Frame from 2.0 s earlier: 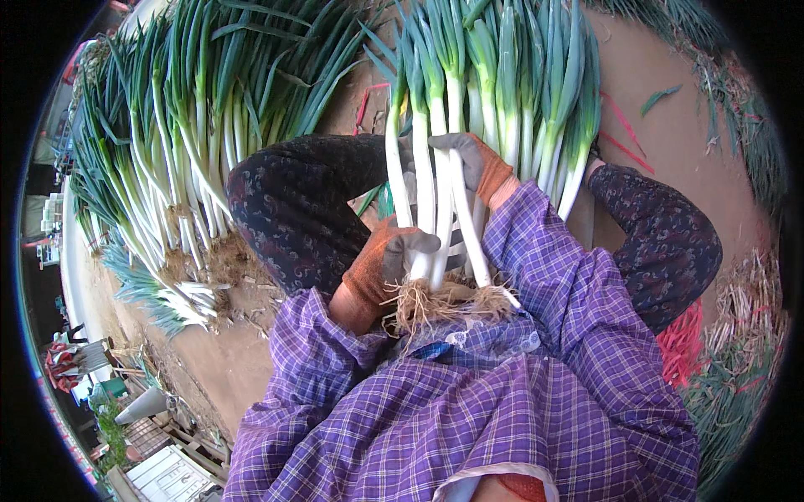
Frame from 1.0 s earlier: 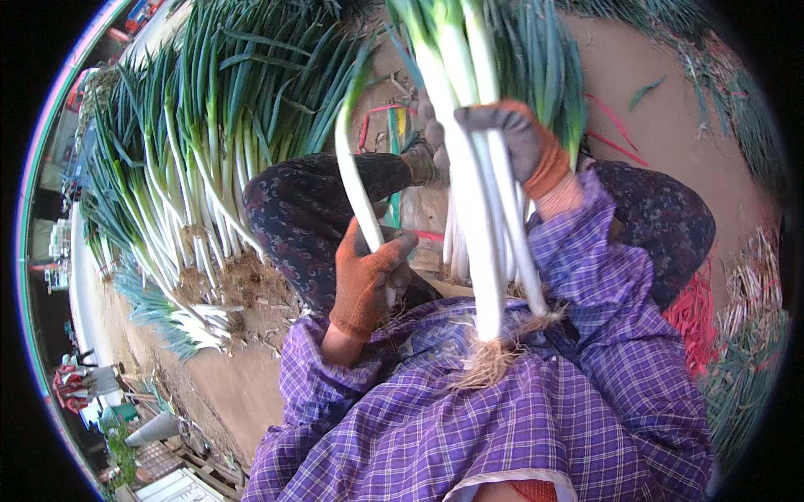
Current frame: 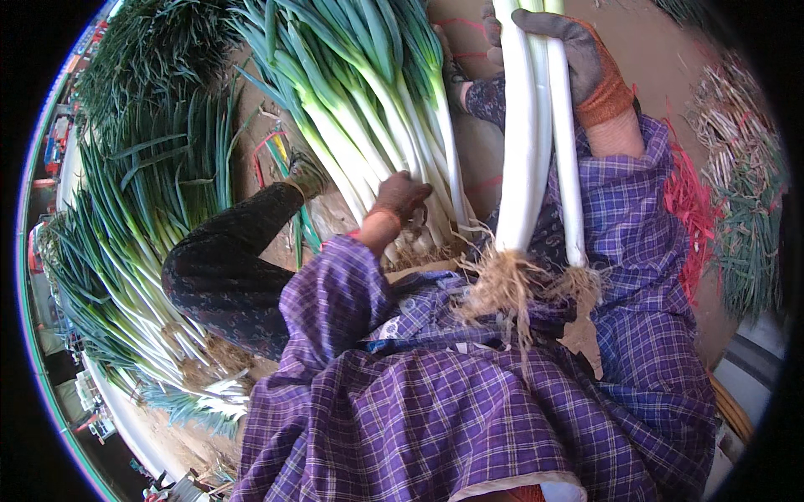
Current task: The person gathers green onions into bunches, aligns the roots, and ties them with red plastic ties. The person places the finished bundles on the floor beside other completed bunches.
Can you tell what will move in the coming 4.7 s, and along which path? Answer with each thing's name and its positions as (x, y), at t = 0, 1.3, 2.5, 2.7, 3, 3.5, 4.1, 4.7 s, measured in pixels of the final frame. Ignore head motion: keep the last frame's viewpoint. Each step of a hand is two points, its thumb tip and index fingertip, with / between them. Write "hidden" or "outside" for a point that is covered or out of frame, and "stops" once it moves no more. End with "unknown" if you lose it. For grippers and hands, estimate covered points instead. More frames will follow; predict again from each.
handful of green onions: (538, 75) (405, 120) (401, 121) (401, 121) (401, 121) hidden hidden hidden
left hand: (423, 187)/(417, 193) (435, 209)/(434, 207) (405, 215)/(392, 220) (406, 210)/(404, 219) (420, 212)/(423, 220) (433, 87)/(431, 69) (433, 68)/(438, 64) (306, 101)/(308, 100)
right hand: (525, 20)/(494, 14) (418, 125)/(421, 120) (400, 122)/(429, 91) (404, 126)/(428, 85) (393, 133)/(413, 97) (376, 146)/(402, 104) (375, 169)/(401, 122) (370, 142)/(400, 101)

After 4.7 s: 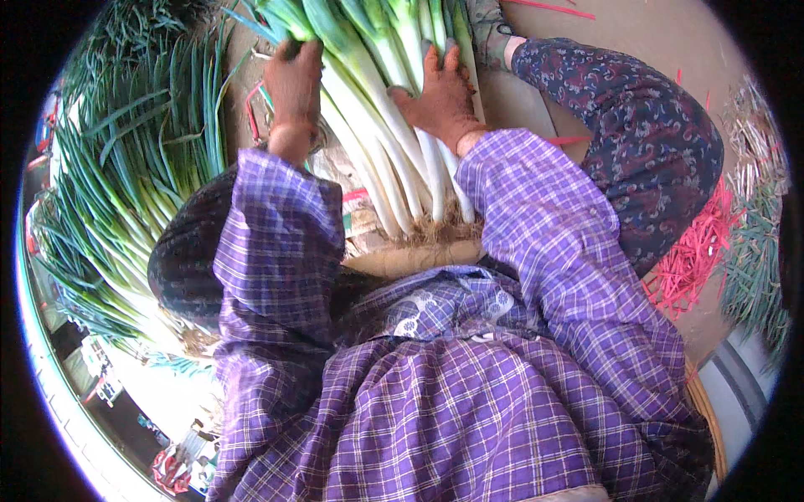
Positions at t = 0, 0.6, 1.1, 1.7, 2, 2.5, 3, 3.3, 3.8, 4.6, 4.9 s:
left hand: (315, 43)/(317, 41) (457, 185)/(456, 189) (449, 179)/(446, 180) (432, 144)/(391, 114) (403, 131)/(367, 112) (421, 146)/(395, 111) (327, 98)/(343, 101) (369, 94)/(339, 111) (385, 116)/(363, 117) (367, 103)/(360, 96) (379, 83)/(372, 86)
right hand: (393, 91)/(431, 46) (409, 87)/(446, 42) (407, 93)/(439, 45) (423, 91)/(456, 43) (415, 88)/(447, 39) (399, 101)/(443, 54) (396, 104)/(439, 52) (394, 115)/(441, 65) (399, 92)/(448, 45) (394, 101)/(443, 49) (402, 97)/(450, 48)

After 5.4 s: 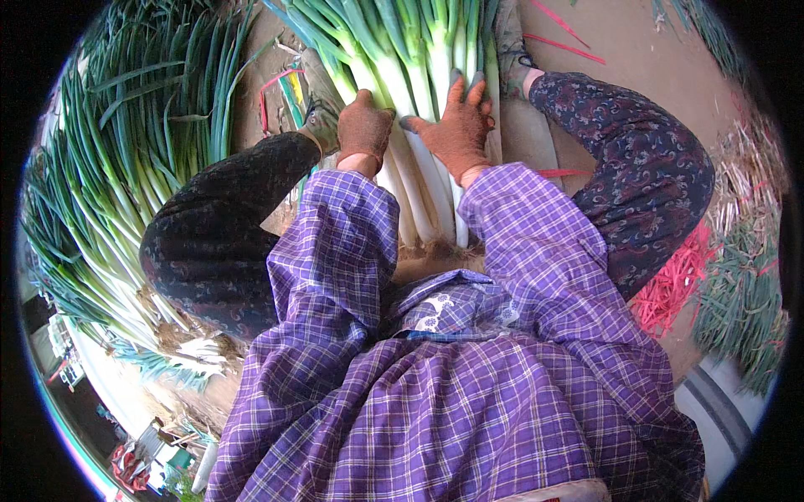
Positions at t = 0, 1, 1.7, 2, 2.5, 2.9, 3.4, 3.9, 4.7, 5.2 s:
single slender green onion: hidden hidden (241, 179) (241, 179) (245, 157) (265, 131) (201, 114) hidden (340, 67) (349, 72)
left hand: (389, 113)/(370, 101) (393, 100)/(384, 89) (274, 245)/(266, 240) (262, 223)/(237, 216) (251, 203)/(251, 198) (277, 180)/(273, 168) (211, 145)/(218, 140) unknown
right hand: (409, 121)/(461, 78) (424, 117)/(475, 76) (462, 103)/(505, 68) (476, 111)/(517, 76) (476, 106)/(518, 76) (480, 108)/(523, 77) (459, 111)/(506, 77) (430, 114)/(479, 74) (416, 113)/(471, 74) (415, 117)/(473, 79)

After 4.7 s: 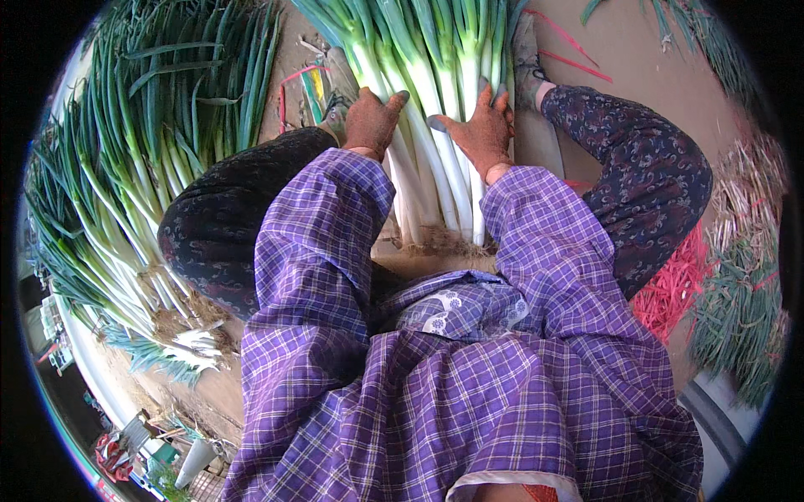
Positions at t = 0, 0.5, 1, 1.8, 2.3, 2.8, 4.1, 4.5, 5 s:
red plastic tie: (575, 184) (575, 184) (575, 184) (575, 184) (575, 184) (575, 184) (562, 162) (514, 134) (478, 147)
left hand: (404, 95)/(373, 100) (410, 105)/(372, 92) (394, 100)/(361, 86) (407, 114)/(385, 106) (280, 32)/outside (353, 215)/(350, 197) (400, 225)/(395, 233) (411, 216)/(404, 223) (446, 216)/(441, 225)
right hand: (435, 119)/(489, 86) (434, 123)/(490, 90) (434, 120)/(483, 83) (445, 109)/(496, 84) (502, 99)/(498, 103) (508, 115)/(508, 110) (546, 174)/(541, 173) (511, 166)/(512, 163) (464, 204)/(469, 204)

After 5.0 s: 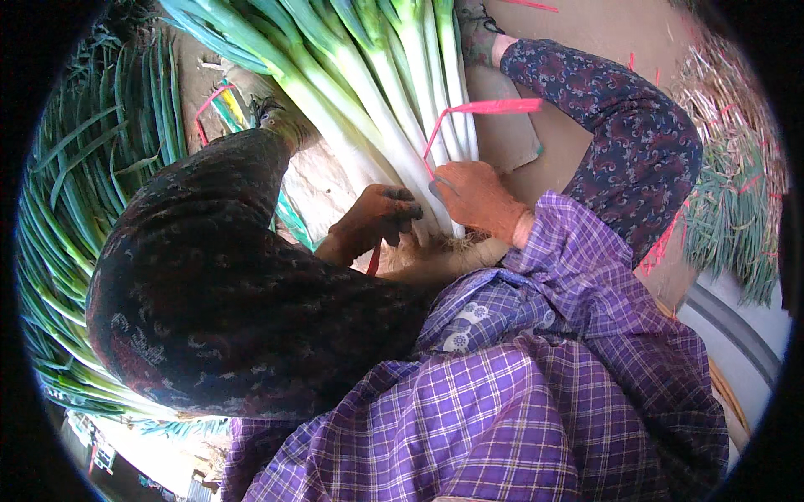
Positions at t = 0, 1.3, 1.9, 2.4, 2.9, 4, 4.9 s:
red plastic tie: (440, 125) (383, 166) (386, 191) (389, 198) (382, 150) (412, 196) (408, 185)
padded wooden stop board: (446, 265) (440, 232) (449, 277) (482, 325) (467, 310) stops
left hand: (419, 203)/(416, 213) (397, 253)/(399, 243) (411, 296)/(416, 288) (440, 348)/(443, 337) (134, 319)/(133, 298) (447, 231)/(445, 219) (443, 251)/(443, 246)
right hand: (435, 184)/(440, 181) (397, 169)/(401, 163) (409, 197)/(424, 192) (402, 192)/(407, 191) (385, 139)/(377, 136) (393, 189)/(403, 183) (389, 177)/(400, 178)

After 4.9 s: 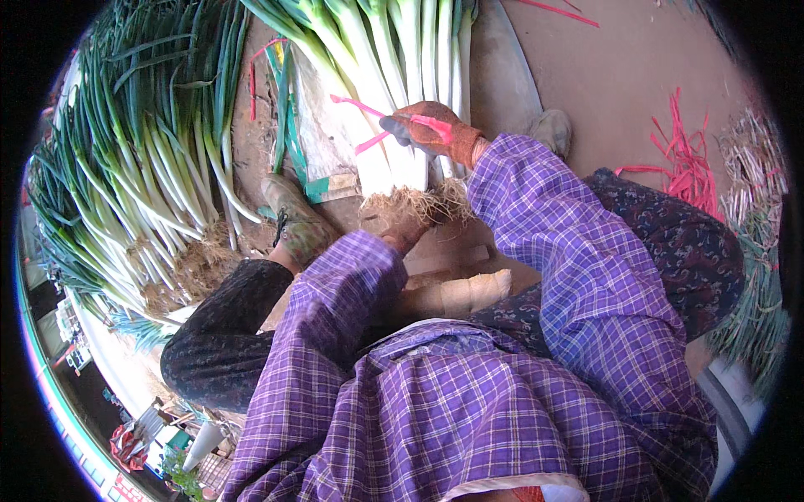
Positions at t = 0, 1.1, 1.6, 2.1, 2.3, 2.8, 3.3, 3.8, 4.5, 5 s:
large bunch of green onions: (396, 56) (396, 56) (396, 56) (375, 42) (383, 52) (366, 54) (354, 37) (359, 35) (362, 43) (396, 48)
red plastic tie: (383, 125) (395, 131) (407, 116) (409, 140) (399, 135) (374, 120) (385, 143) (385, 144) (388, 140) (396, 147)
left hand: (438, 243)/(441, 239) (432, 254)/(437, 256) (387, 93)/(409, 114) (347, 113)/(354, 135) (341, 103)/(348, 129) (343, 103)/(349, 142) (337, 127)/(337, 154) (306, 147)/(333, 157) (315, 155)/(333, 172) (529, 153)/(525, 149)
right hand: (380, 130)/(395, 139) (388, 130)/(405, 143) (418, 131)/(416, 135) (438, 143)/(433, 128) (412, 126)/(414, 128) (385, 105)/(401, 146) (426, 161)/(434, 164) (431, 154)/(431, 162) (430, 155)/(425, 155) (381, 137)/(410, 148)

